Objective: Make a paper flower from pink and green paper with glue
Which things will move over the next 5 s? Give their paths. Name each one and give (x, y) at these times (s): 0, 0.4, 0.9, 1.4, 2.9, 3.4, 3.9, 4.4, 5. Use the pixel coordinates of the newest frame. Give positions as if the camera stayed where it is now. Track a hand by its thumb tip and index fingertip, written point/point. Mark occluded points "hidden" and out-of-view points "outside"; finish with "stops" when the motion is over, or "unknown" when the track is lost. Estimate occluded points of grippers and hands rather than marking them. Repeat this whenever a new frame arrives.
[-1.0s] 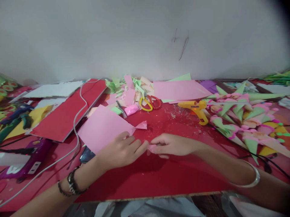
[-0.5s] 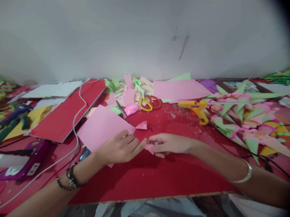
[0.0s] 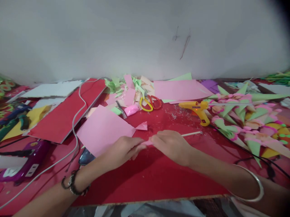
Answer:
curled pink paper petals: (147, 143) (153, 146) (146, 145) (151, 144) (136, 137) (145, 137) (151, 139) (153, 139) (150, 140)
thin wooden stick: (186, 135) (186, 136) (187, 137) (193, 132) (155, 110) (162, 110) stops
left hand: (144, 146)/(140, 151) (143, 147)/(144, 145) (146, 144)/(138, 153) (146, 140)/(143, 158) (128, 136)/(125, 144) (138, 134)/(136, 146) (146, 139)/(145, 143) (151, 146)/(153, 147) (152, 147)/(149, 150)
right hand: (153, 143)/(154, 146) (152, 152)/(153, 158) (153, 144)/(147, 143) (158, 141)/(154, 140) (160, 114)/(153, 113) (148, 143)/(143, 131) (156, 138)/(159, 143) (156, 135)/(160, 142) (155, 137)/(151, 133)

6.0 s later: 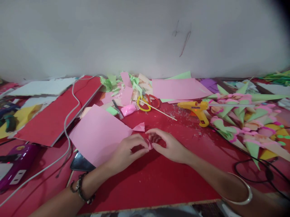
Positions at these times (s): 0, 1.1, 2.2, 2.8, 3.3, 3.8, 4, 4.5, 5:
curled pink paper petals: (150, 145) (154, 148) (151, 142) (150, 141) (149, 144) (148, 143) (148, 143) (147, 141) (145, 138)
yellow hot glue gun: (198, 109) (198, 109) (198, 109) (198, 109) (198, 109) (198, 109) (198, 109) (198, 109) (203, 106)
left hand: (149, 149)/(149, 151) (143, 147)/(144, 150) (146, 149)/(147, 144) (144, 148)/(146, 146) (139, 146)/(143, 147) (142, 147)/(144, 147) (142, 148)/(145, 148) (141, 147)/(142, 147) (136, 144)/(139, 146)
right hand: (153, 145)/(146, 135) (154, 138)/(152, 140) (153, 134)/(152, 137) (153, 135)/(151, 137) (153, 147)/(146, 139) (152, 145)/(149, 143) (152, 146)/(148, 144) (153, 144)/(149, 142) unknown

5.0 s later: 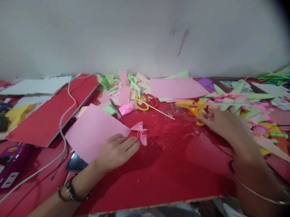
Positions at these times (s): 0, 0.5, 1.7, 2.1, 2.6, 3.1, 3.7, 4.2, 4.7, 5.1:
yellow hot glue gun: (201, 104) (206, 101) (168, 129) (168, 129) (168, 128) (168, 126) (168, 125) (167, 125) (201, 104) (196, 107)

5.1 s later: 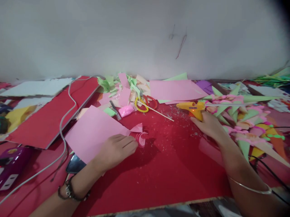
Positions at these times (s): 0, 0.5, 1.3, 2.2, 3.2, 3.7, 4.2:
curled pink paper petals: (141, 139) (130, 132) (130, 134) (144, 142) (145, 144) (146, 147) (147, 148)
small pink paper cone: (138, 128) (138, 128) (142, 126) (147, 140) (146, 143) hidden hidden
left hand: (134, 146)/(134, 147) (126, 138)/(122, 140) (124, 138)/(124, 140) (138, 148)/(138, 150) (138, 146)/(137, 149) (138, 148)/(139, 150) (139, 151)/(139, 150)
right hand: (192, 117)/(195, 116) (195, 123)/(200, 124) (146, 123)/(139, 120) (152, 141)/(157, 146) (152, 149)/(158, 152) (152, 144)/(150, 144) (150, 145)/(148, 145)

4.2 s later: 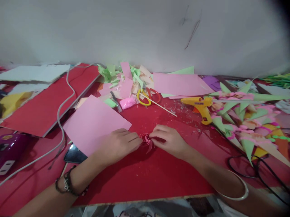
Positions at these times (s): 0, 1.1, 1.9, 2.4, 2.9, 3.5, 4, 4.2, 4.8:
curled pink paper petals: (147, 142) (148, 144) (147, 146) (147, 143) (146, 143) (145, 147) (141, 149) (140, 149) (134, 141)
left hand: (140, 145)/(139, 143) (140, 145)/(138, 144) (140, 144)/(136, 144) (139, 142)/(140, 137) (153, 165)/(150, 126) (148, 154)/(152, 125) (148, 155)/(149, 124) (149, 155)/(147, 123) (144, 145)/(145, 121)
right hand: (151, 139)/(148, 139) (151, 140)/(148, 143) (151, 143)/(148, 146) (152, 139)/(149, 141) (151, 141)/(150, 141) (150, 145)/(155, 150) (153, 145)/(154, 148) (153, 142)/(154, 147) (153, 140)/(154, 146)

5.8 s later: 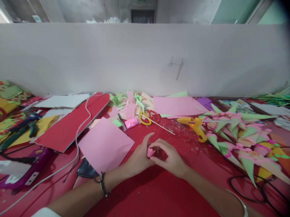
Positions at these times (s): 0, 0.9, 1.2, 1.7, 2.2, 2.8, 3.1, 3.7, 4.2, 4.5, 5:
left hand: (156, 161)/(154, 135) (156, 166)/(153, 137) (144, 161)/(141, 136) (151, 158)/(149, 156) (150, 158)/(147, 156) (150, 158)/(149, 158) (149, 159)/(149, 159) (147, 158)/(147, 160) (149, 157)/(148, 160) (150, 160)/(147, 159) (150, 159)/(147, 161)
right hand: (152, 158)/(150, 150) (151, 157)/(149, 155) (152, 155)/(149, 152) (158, 152)/(156, 153) (155, 156)/(153, 155) (156, 156)/(152, 156) (156, 156)/(152, 156) (155, 157)/(151, 159) (155, 158)/(152, 160) (155, 160)/(152, 161) (154, 160)/(156, 165)

